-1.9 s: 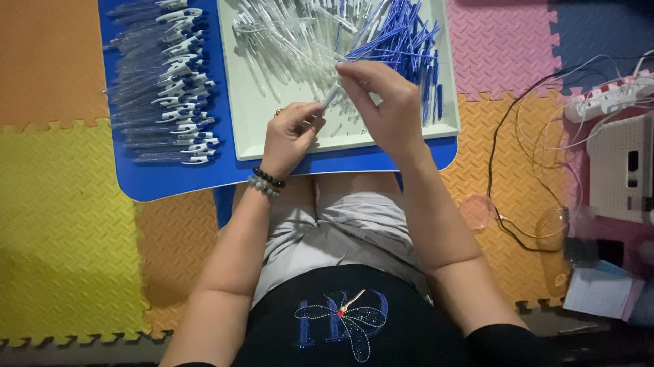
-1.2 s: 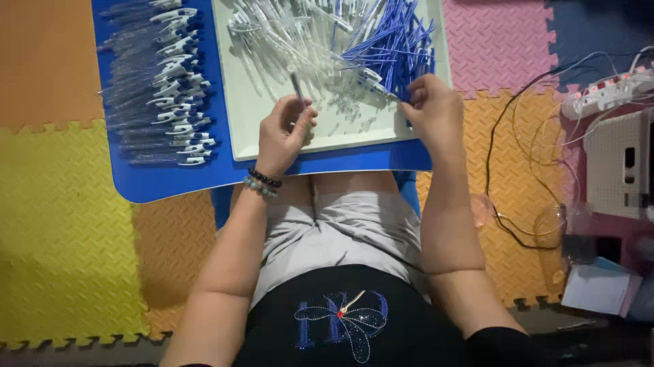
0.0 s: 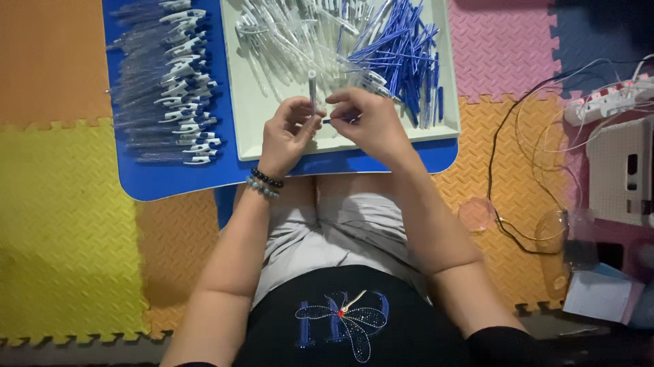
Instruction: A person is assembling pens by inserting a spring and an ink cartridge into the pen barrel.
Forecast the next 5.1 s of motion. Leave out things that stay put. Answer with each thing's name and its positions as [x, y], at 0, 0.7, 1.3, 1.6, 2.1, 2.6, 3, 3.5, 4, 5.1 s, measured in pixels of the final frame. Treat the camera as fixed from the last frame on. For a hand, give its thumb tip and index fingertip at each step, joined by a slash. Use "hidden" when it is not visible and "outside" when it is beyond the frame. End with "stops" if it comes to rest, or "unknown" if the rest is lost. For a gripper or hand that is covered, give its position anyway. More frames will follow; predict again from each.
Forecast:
clear pen barrel with white clip: [313, 98] [324, 111] [326, 113] [326, 111] [328, 112] [329, 110] [329, 111] [331, 110] [322, 113] [317, 107]
short blue rod: [338, 120] [347, 82] [353, 83] [354, 83] [362, 84] [363, 81] [365, 82] [367, 80] [344, 85] [324, 73]
left hand: [319, 118]/[313, 105] [325, 125]/[323, 114] [326, 126]/[324, 114] [326, 125]/[322, 114] [326, 125]/[324, 114] [325, 125]/[323, 114] [325, 125]/[323, 115] [326, 125]/[323, 114] [326, 125]/[322, 113] [323, 123]/[320, 120]
right hand: [333, 122]/[328, 102] [348, 82]/[359, 66] [353, 80]/[366, 65] [354, 79]/[363, 67] [365, 69]/[379, 69] [369, 74]/[367, 70] [372, 73]/[376, 72] [377, 67]/[379, 69] [349, 79]/[340, 70] [320, 72]/[326, 66]

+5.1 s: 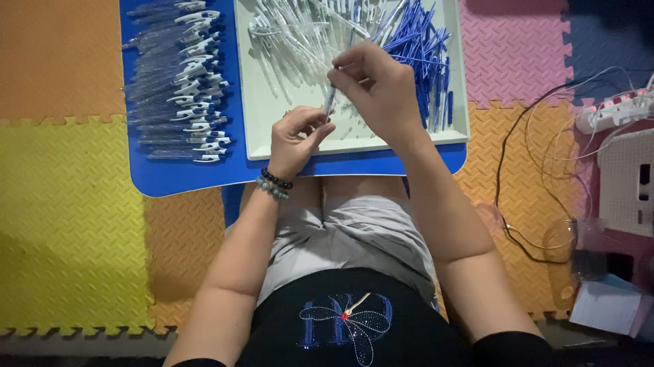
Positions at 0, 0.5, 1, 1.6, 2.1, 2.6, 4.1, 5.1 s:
short blue rod: [336, 75] [358, 77] [363, 80] [365, 79] [368, 83] [367, 85] [369, 82] [363, 91]
right hand: [332, 74]/[339, 68] [360, 74]/[357, 72] [367, 74]/[367, 75] [374, 64]/[377, 67] [383, 71]/[382, 67] [379, 71]/[382, 69] [380, 71]/[380, 69] [361, 93]/[362, 89]

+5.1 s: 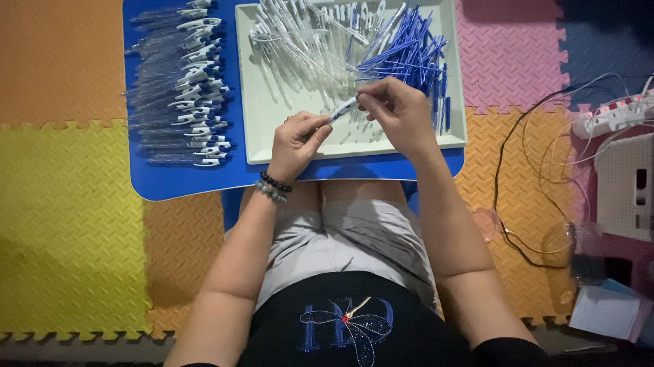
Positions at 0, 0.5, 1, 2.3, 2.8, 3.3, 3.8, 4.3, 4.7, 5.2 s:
clear pen barrel with white clip: [333, 117] [332, 117] [333, 117] [330, 120] [197, 48] [188, 31] [182, 20] [180, 10] hidden hidden
short blue rod: [362, 96] [361, 96] [363, 97] [366, 110] [391, 106] [397, 112] [416, 117] hidden hidden hidden
left hand: [330, 126]/[332, 116] [329, 125]/[331, 117] [328, 124]/[333, 117] [327, 125]/[332, 112] [205, 54]/[204, 41] unknown
right hand: [360, 98]/[361, 94] [359, 97]/[361, 97] [363, 99]/[359, 97] [371, 108]/[368, 103] [395, 114]/[392, 110] [403, 119]/[399, 115] [424, 112]/[421, 110] [443, 114]/[447, 111] [418, 119]/[425, 109] [397, 126]/[393, 119]

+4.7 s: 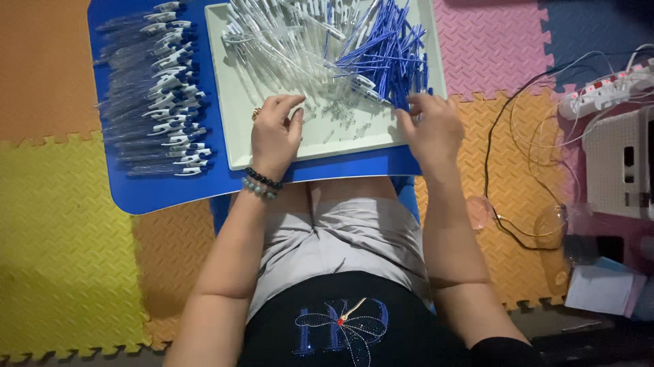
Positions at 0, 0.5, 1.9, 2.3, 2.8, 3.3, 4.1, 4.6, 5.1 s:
clear pen barrel with white clip: [245, 67] [245, 67] [233, 89] [296, 119] [304, 121] [305, 121] [282, 107] [288, 109] [297, 121]
blue ink cartridge: hidden hidden hidden hidden hidden hidden hidden [377, 72] [362, 86]
small metal spring: hidden hidden [359, 103] [360, 94] [321, 112] hidden hidden hidden hidden
left hand: [298, 109]/[304, 97] [259, 97]/[257, 78] [248, 100]/[236, 92] [305, 122]/[308, 113] [307, 128]/[314, 116] [308, 129]/[313, 114] [291, 120]/[289, 104] [295, 122]/[293, 104] [298, 126]/[303, 111]
right hand: [404, 112]/[410, 102] [383, 121]/[379, 114] [358, 108]/[360, 101] [359, 101]/[362, 95] [327, 113]/[330, 108] [326, 113]/[322, 108] [386, 67]/[386, 64] [380, 69]/[380, 72] [386, 74]/[382, 71]

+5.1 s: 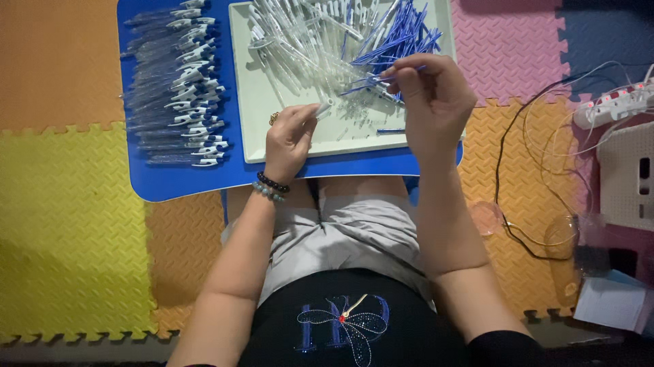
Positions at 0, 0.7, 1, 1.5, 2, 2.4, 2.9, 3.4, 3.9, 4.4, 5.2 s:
short blue rod: [393, 131] [391, 125] [390, 122] [388, 117] [354, 96] [354, 102] [352, 88] [347, 86] [349, 80] stops
clear pen barrel with white clip: [313, 115] [321, 114] [318, 109] [318, 107] [322, 115] [327, 114] stops
blue ink cartridge: [380, 81] [346, 86] [321, 105] [321, 103] hidden hidden hidden hidden hidden hidden hidden
left hand: [313, 120]/[318, 106] [317, 123]/[321, 105] [316, 121]/[320, 104] [317, 119]/[320, 102] [320, 122]/[327, 107] [320, 124]/[329, 109] [320, 126]/[325, 107] [322, 127]/[326, 111] stops
right hand: [404, 68]/[401, 66] [344, 79]/[366, 66] [360, 86]/[362, 84] [393, 118]/[394, 117] [361, 94]/[368, 93] [354, 99]/[361, 93] [362, 82]/[361, 70] [352, 78]/[352, 68] [351, 74]/[353, 62] [350, 71]/[362, 66] [348, 76]/[354, 68]

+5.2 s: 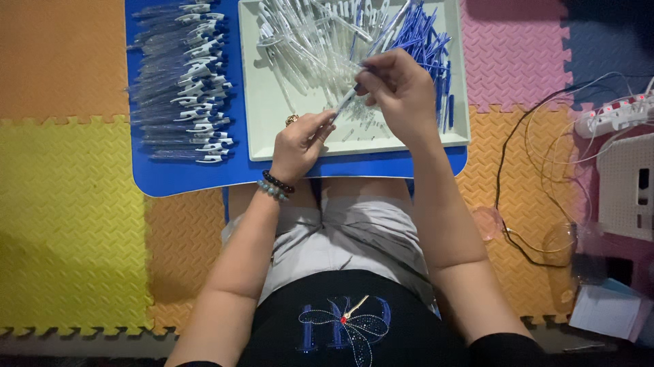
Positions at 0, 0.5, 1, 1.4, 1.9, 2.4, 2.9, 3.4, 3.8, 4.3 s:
clear pen barrel with white clip: [337, 110] [337, 110] [336, 111] [335, 110] [337, 109] [331, 100] [178, 25] hidden hidden hidden
clear pen barrel with white clip: hidden hidden hidden hidden hidden hidden [280, 85] [280, 85] [274, 76] [294, 106]
left hand: [331, 129]/[334, 113] [329, 128]/[333, 113] [326, 126]/[331, 112] [326, 123]/[332, 112] [328, 125]/[332, 111] [304, 108]/[311, 94] [157, 45]/[175, 24] [275, 69]/[268, 56] [280, 93]/[270, 71] [300, 105]/[296, 88]
right hand: [359, 77]/[365, 69] [365, 74]/[365, 73] [365, 78]/[363, 77] [360, 85]/[358, 82] [361, 81]/[359, 81] [375, 100]/[375, 84] [408, 96]/[405, 87] [396, 117]/[396, 117] [386, 130]/[384, 130] [384, 109]/[382, 100]

